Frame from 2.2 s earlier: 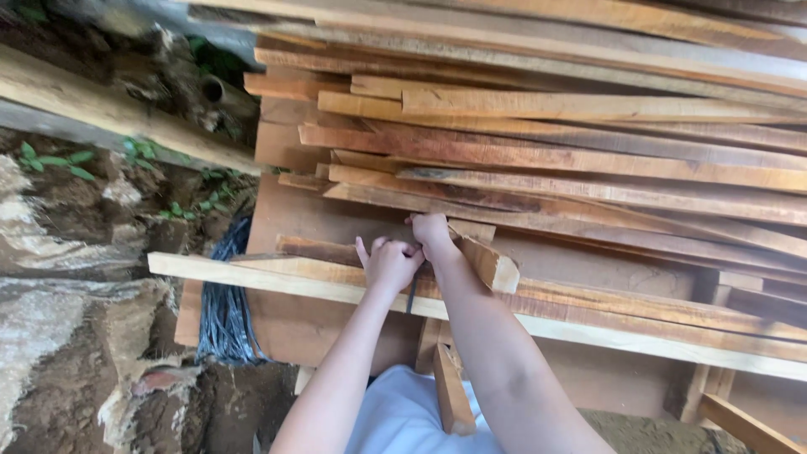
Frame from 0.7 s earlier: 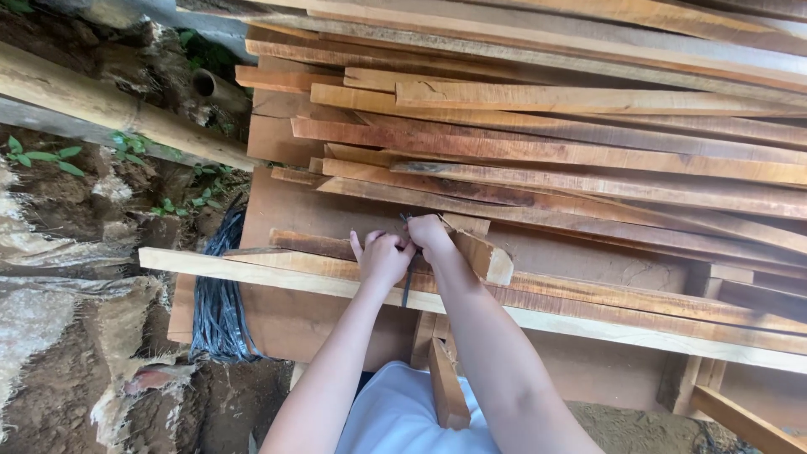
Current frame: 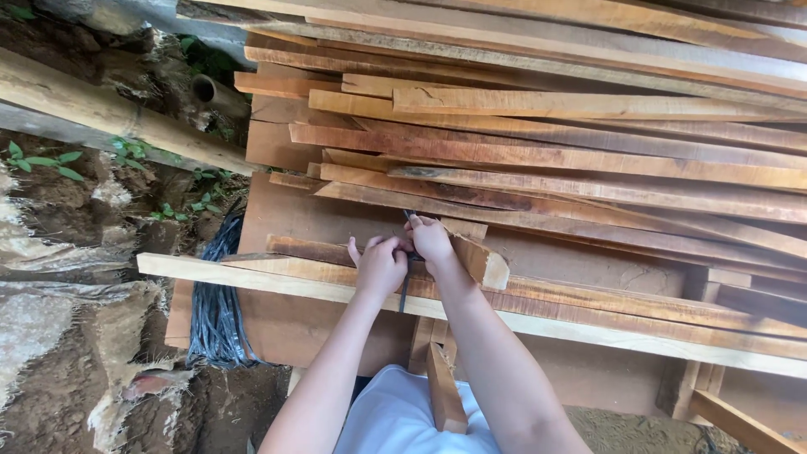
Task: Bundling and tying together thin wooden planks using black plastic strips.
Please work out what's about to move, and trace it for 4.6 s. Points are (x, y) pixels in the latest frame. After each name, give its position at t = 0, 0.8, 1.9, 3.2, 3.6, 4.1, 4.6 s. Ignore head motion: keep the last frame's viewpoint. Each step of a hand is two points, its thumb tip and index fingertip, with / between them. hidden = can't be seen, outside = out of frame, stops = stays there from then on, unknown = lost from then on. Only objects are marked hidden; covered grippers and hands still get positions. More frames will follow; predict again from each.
left hand: (402, 253)/(409, 252) (414, 256)/(413, 254) (421, 315)/(403, 278) (258, 358)/(264, 350) (211, 353)/(212, 343) (213, 337)/(208, 335) (225, 345)/(224, 341)
right hand: (415, 217)/(406, 227) (420, 221)/(411, 238) (429, 324)/(429, 279) (297, 333)/(310, 312) (238, 320)/(252, 309) (232, 320)/(242, 314) (214, 294)/(223, 292)

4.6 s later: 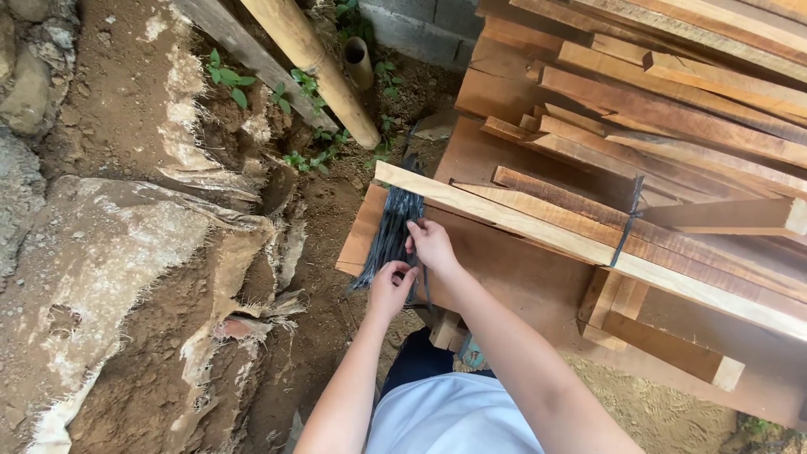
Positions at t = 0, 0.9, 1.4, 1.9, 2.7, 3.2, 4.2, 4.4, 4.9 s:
black plastic strip: (419, 240) (773, 283) outside outside outside outside (786, 417) (792, 402) (799, 414)
left hand: (417, 272)/(410, 270) (412, 290)/(405, 285) outside outside (780, 359)/(772, 353) (804, 402)/(799, 379) (742, 430)/(735, 439) (773, 453)/(742, 444) outside
right hand: (411, 223)/(410, 226) (784, 327)/(745, 302) outside outside outside outside outside outside outside/(805, 378)

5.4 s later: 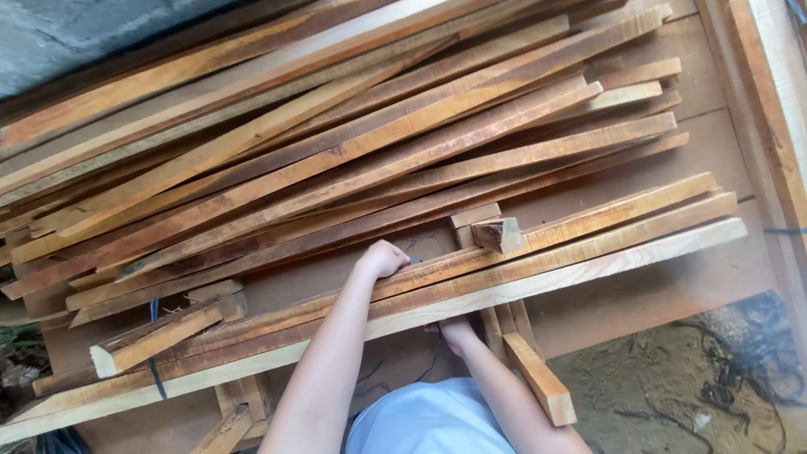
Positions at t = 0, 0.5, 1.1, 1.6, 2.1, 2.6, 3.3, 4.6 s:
black plastic strip: (431, 328) (430, 334) (431, 312) (432, 312) (410, 275) (421, 254) (420, 243) (410, 235)
right hand: (428, 320)/(435, 310) (435, 341)/(424, 353) (438, 305)/(429, 321) (425, 285)/(433, 317) (380, 228)/(390, 250) (435, 303)/(445, 296) (418, 271)/(418, 269) (417, 283)/(411, 275)

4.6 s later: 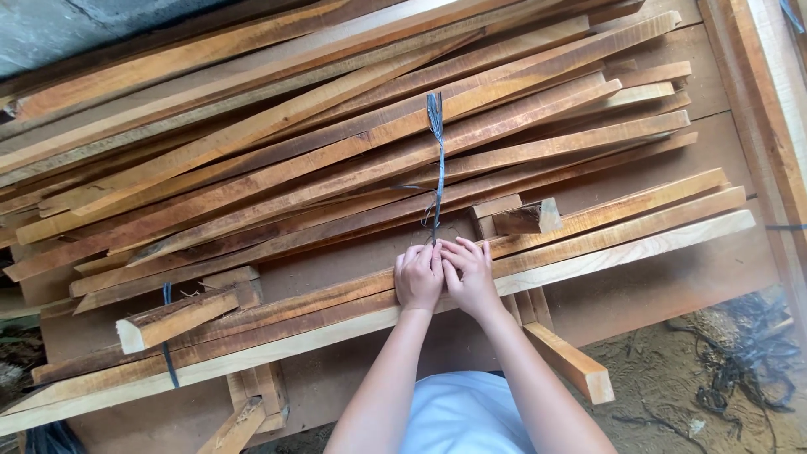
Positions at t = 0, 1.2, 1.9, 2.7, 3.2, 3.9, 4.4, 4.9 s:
black plastic strip: (438, 214) (444, 227) (431, 221) (434, 222) (432, 227) (431, 227) (428, 237) (417, 235)
left hand: (438, 248)/(436, 247) (416, 229)/(427, 224) (436, 247)/(442, 248) (444, 232)/(435, 255) (423, 202)/(441, 226) (446, 232)/(446, 246) (441, 243)/(444, 243) (437, 243)/(435, 238)
right hand: (444, 263)/(437, 255) (445, 278)/(436, 281) (437, 258)/(440, 260) (443, 239)/(445, 257) (442, 246)/(436, 266) (449, 243)/(437, 251) (454, 235)/(444, 243) (438, 253)/(435, 239)

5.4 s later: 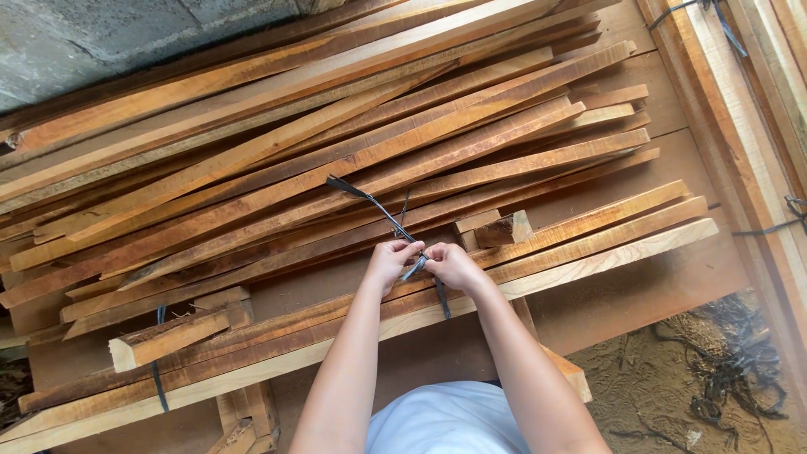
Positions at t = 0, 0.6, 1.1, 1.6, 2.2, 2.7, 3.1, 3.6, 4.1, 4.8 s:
black plastic strip: (410, 242) (408, 238) (412, 239) (418, 239) (428, 231) (423, 235) (419, 233) (412, 234) (415, 237) (420, 230)
left hand: (423, 246)/(420, 247) (417, 243)/(417, 245) (420, 237)/(420, 247) (420, 233)/(423, 249) (434, 245)/(438, 261) (423, 240)/(429, 250) (422, 239)/(429, 251) (419, 245)/(429, 259) (419, 238)/(429, 251) (420, 226)/(430, 235)
right hand: (429, 265)/(427, 268) (426, 259)/(418, 249) (428, 268)/(426, 275) (427, 291)/(431, 297) (431, 282)/(434, 289) (435, 269)/(433, 284) (435, 273)/(429, 283) (417, 240)/(415, 259) (431, 297)/(427, 304) (426, 293)/(427, 301)

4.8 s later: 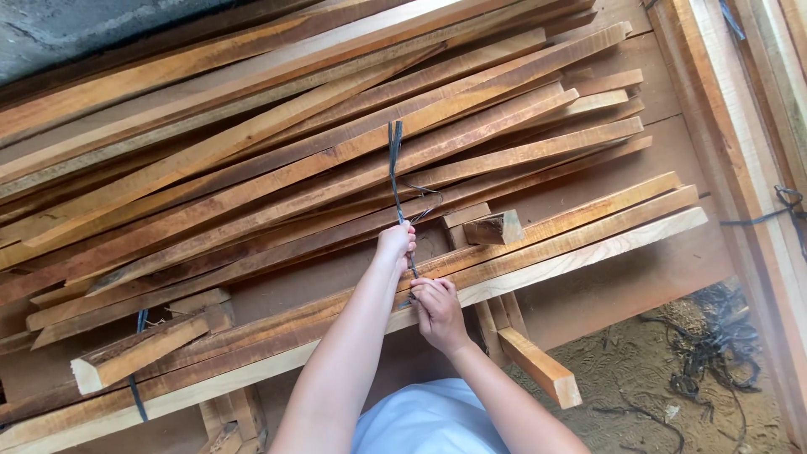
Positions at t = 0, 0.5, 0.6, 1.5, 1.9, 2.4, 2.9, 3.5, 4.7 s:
black plastic strip: (403, 227) (416, 246) (413, 244) (401, 240) (411, 241) (410, 245) (413, 242) (416, 242) (408, 263)
left hand: (404, 221)/(415, 231) (424, 263)/(424, 267) (418, 262)/(418, 265) (389, 195)/(393, 214) (404, 261)/(417, 258) (408, 262)/(410, 252) (408, 258)/(408, 257) stops
right hand: (410, 297)/(411, 304) (414, 286)/(412, 293) (420, 278)/(413, 289) (405, 260)/(403, 266) (407, 254)/(410, 270) (405, 256)/(405, 264) (412, 267)/(406, 264) (418, 261)/(408, 257) (413, 271)/(415, 267)

